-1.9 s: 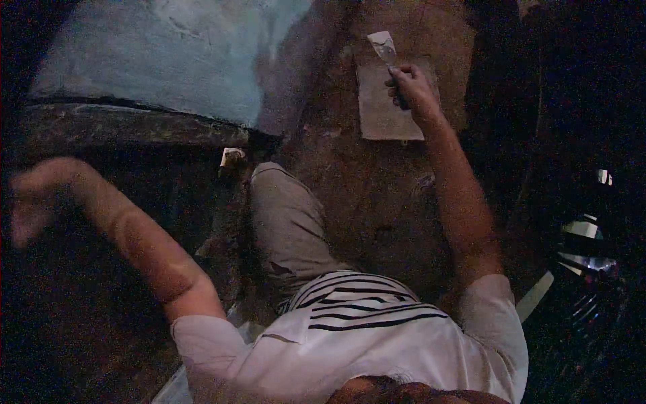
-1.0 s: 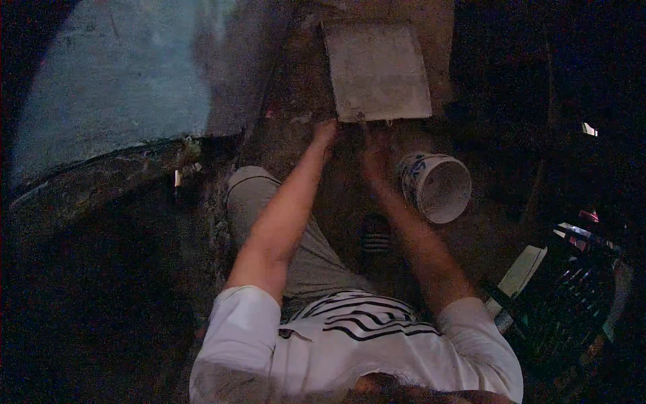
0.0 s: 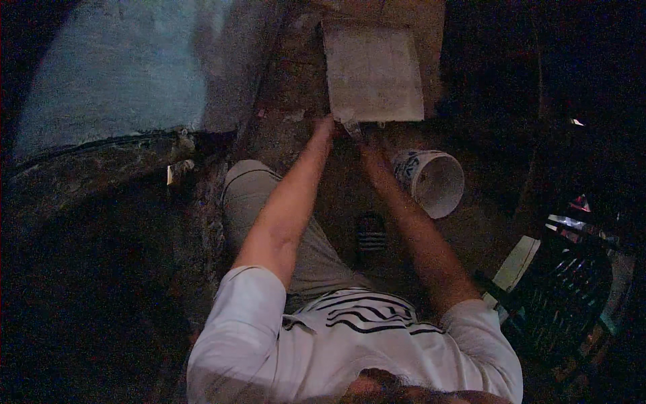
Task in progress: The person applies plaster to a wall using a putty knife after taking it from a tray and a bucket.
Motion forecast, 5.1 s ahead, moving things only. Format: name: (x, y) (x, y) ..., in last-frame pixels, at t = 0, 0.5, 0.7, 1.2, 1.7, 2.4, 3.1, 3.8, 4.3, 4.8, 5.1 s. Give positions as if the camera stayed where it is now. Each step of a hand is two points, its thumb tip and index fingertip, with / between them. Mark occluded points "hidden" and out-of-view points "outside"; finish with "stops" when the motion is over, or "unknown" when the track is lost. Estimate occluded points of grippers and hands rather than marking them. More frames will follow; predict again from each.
metal putty knife with dark handle: (356, 134) (359, 139) (360, 141) (383, 129) (392, 113) (382, 120) (368, 125) (373, 98) (329, 21) (329, 25) (311, 36)
left hand: (332, 110)/(334, 112) (330, 107)/(330, 107) (334, 109)/(331, 107) (336, 109)/(329, 109) (341, 112)/(332, 110) (342, 111)/(334, 110) (338, 110)/(333, 112) (317, 86)/(313, 90) unknown
right hand: (365, 150)/(358, 132) (366, 156)/(362, 143) (369, 159)/(369, 143) (387, 126)/(387, 125) (391, 109)/(395, 110) (389, 121)/(388, 118) (373, 127)/(375, 120) (381, 105)/(380, 106) (334, 22)/(327, 26) (336, 27)/(326, 28) (316, 39)/(309, 37)

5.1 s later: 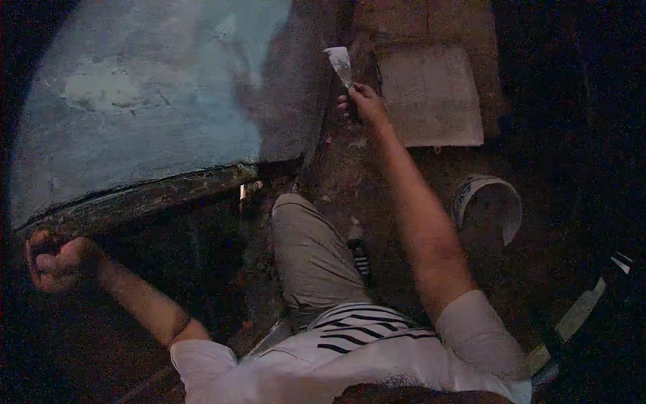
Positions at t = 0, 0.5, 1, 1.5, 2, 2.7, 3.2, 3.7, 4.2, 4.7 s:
metal putty knife with dark handle: (346, 81) (340, 98) (328, 76) (323, 66) (309, 69) (299, 65) (302, 63) (248, 43) (192, 42) (188, 50)
left hand: (39, 257)/(40, 232) (50, 245)/(50, 223) (62, 249)/(46, 248) (59, 244)/(50, 228) (52, 234)/(58, 222) (56, 223)/(59, 215) (72, 218)/(71, 195) (105, 153)/(102, 135) (117, 156)/(107, 153) (124, 156)/(115, 159)
right hand: (349, 85)/(347, 81) (344, 100)/(341, 101) (329, 81)/(328, 80) (322, 71)/(322, 70) (312, 74)/(312, 73) (301, 72)/(301, 72) (306, 71)/(306, 68) (257, 54)/(255, 49) (200, 59)/(200, 47) (198, 68)/(196, 49)

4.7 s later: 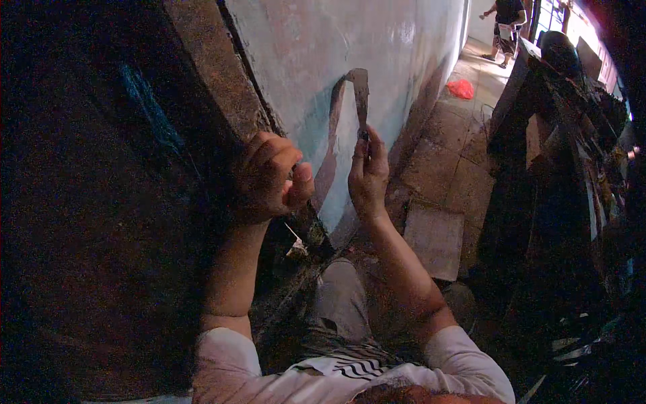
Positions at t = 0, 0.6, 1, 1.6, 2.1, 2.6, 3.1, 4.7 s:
metal putty knife with dark handle: (362, 121) (343, 116) (338, 118) (348, 118) (338, 122) (326, 116) (319, 133) (333, 121)
left hand: (306, 158)/(299, 151) (302, 166)/(294, 157) (297, 170)/(289, 160) (282, 158)/(277, 153) (275, 160)/(271, 157) (275, 162)/(272, 158) (273, 163)/(270, 158) (261, 167)/(262, 160)
right hand: (360, 141)/(366, 125) (345, 144)/(347, 123) (342, 149)/(343, 125) (349, 148)/(353, 124) (336, 158)/(340, 133) (331, 156)/(334, 130) (322, 158)/(324, 133) (338, 158)/(341, 136)

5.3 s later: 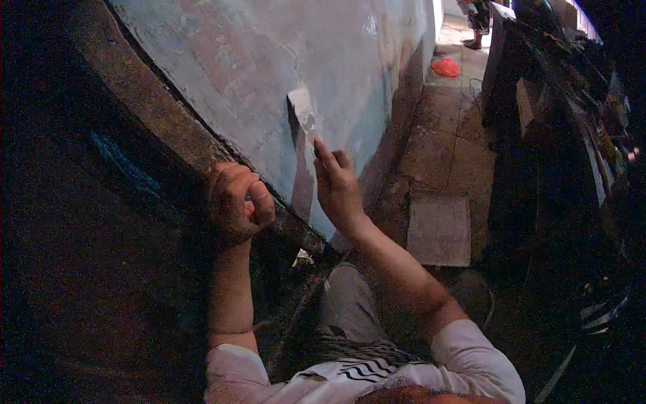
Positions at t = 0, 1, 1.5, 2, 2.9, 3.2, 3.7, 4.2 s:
metal putty knife with dark handle: (310, 131) (308, 121) (313, 98) (316, 130) (325, 116) (327, 143) (326, 136) (319, 130)
left hand: (254, 178)/(253, 172) (255, 166)/(253, 160) (246, 156)/(244, 151) (244, 154)/(243, 150) (245, 162)/(244, 157) (247, 167)/(246, 164) stops
right hand: (320, 156)/(318, 132) (317, 157)/(315, 133) (327, 134)/(325, 112) (330, 163)/(326, 142) (341, 153)/(337, 129) (339, 163)/(334, 142) (342, 163)/(334, 140) (336, 160)/(329, 139)

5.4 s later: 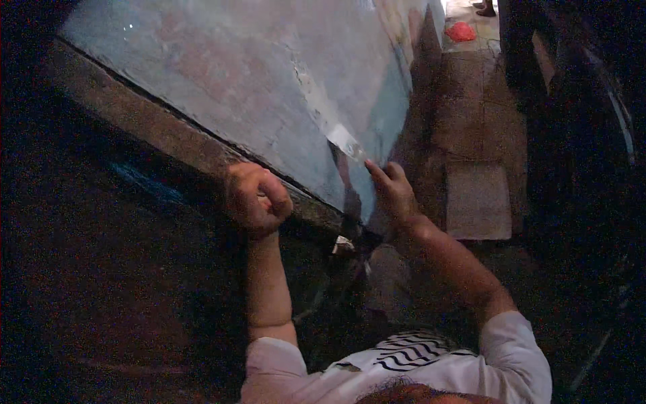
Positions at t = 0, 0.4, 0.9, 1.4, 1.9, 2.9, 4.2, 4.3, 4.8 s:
metal putty knife with dark handle: (360, 156) (341, 99) (352, 103) (348, 103) (325, 103) (332, 109) (332, 97) (327, 111) (335, 100)
left hand: (267, 178)/(268, 174) (267, 175)/(268, 172) (270, 177)/(271, 176) (275, 178)/(272, 175) (280, 181)/(276, 178) (278, 183)/(278, 178) stops
right hand: (378, 177)/(366, 159) (366, 130)/(358, 108) (360, 126)/(355, 108) (354, 127)/(352, 111) (338, 127)/(336, 106) (344, 138)/(344, 113) (344, 130)/(345, 109) (344, 139)/(343, 119) (356, 132)/(352, 113)

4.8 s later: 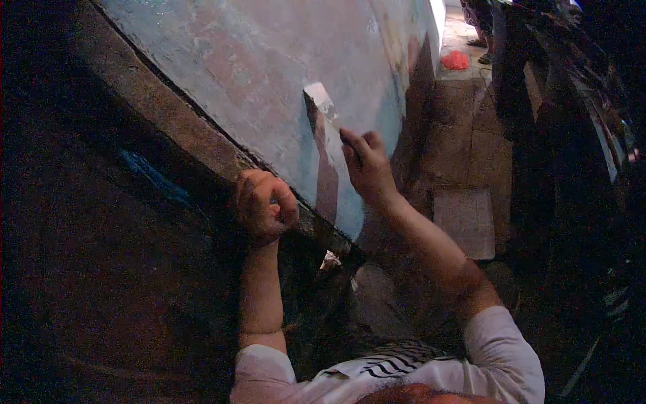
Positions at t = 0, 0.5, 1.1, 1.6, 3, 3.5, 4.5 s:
metal putty knife with dark handle: (333, 120) (332, 120) (339, 138) (328, 115) (326, 139) (330, 134) (324, 137)
right hand: (349, 150)/(347, 133) (349, 148)/(345, 129) (352, 158)/(349, 141) (334, 143)/(337, 118) (334, 177)/(335, 144) (340, 165)/(338, 138) (330, 168)/(328, 141)

